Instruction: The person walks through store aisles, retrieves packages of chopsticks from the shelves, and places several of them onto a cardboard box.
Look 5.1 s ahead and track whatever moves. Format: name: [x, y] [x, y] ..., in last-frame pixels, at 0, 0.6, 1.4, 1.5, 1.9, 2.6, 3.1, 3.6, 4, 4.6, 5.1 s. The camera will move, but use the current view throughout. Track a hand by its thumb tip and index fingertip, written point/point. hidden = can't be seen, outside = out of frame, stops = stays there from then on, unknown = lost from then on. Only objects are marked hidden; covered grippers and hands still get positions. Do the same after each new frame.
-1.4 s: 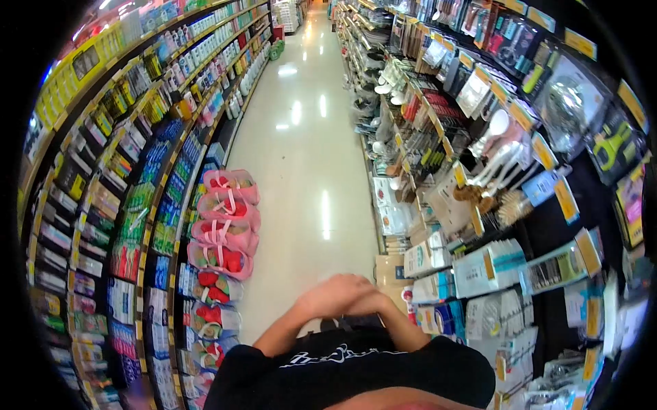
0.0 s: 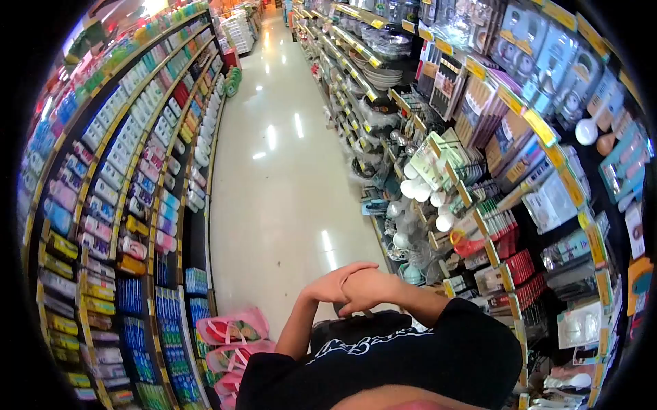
pack of red chopsticks: hidden [428, 58] [428, 58] [428, 58] [436, 65] [399, 41] [388, 74] [299, 243] outside outside hidden
left hand: [358, 308]/[376, 269] [351, 167]/[364, 151] [411, 73]/[410, 68] [415, 75]/[415, 69] [421, 83]/[424, 84] [378, 58]/[386, 63] [350, 107]/[366, 108] [307, 231]/[318, 245] [278, 372]/[278, 385] outside outside
right hand: [344, 315]/[357, 300] [337, 175]/[346, 172] [399, 76]/[418, 80] [401, 76]/[421, 82] [405, 82]/[424, 88] [384, 65]/[394, 66] [349, 115]/[363, 121] [283, 227]/[293, 252] [265, 361]/[269, 380] outside unknown

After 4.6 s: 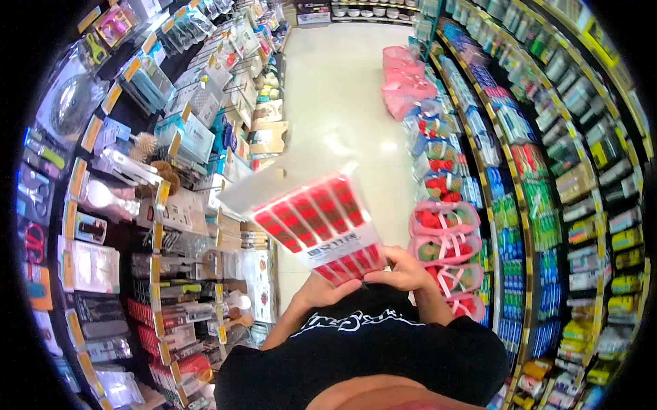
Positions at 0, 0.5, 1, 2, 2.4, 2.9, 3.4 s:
pack of red chopsticks: [316, 225] [288, 42] [325, 6] outside outside outside outside
left hand: [358, 285]/[361, 263] [317, 106]/[318, 93] [333, 38]/[336, 36] outside outside outside outside
right hand: [368, 279]/[360, 260] [334, 100]/[319, 92] [342, 40]/[337, 40] outside outside outside outside

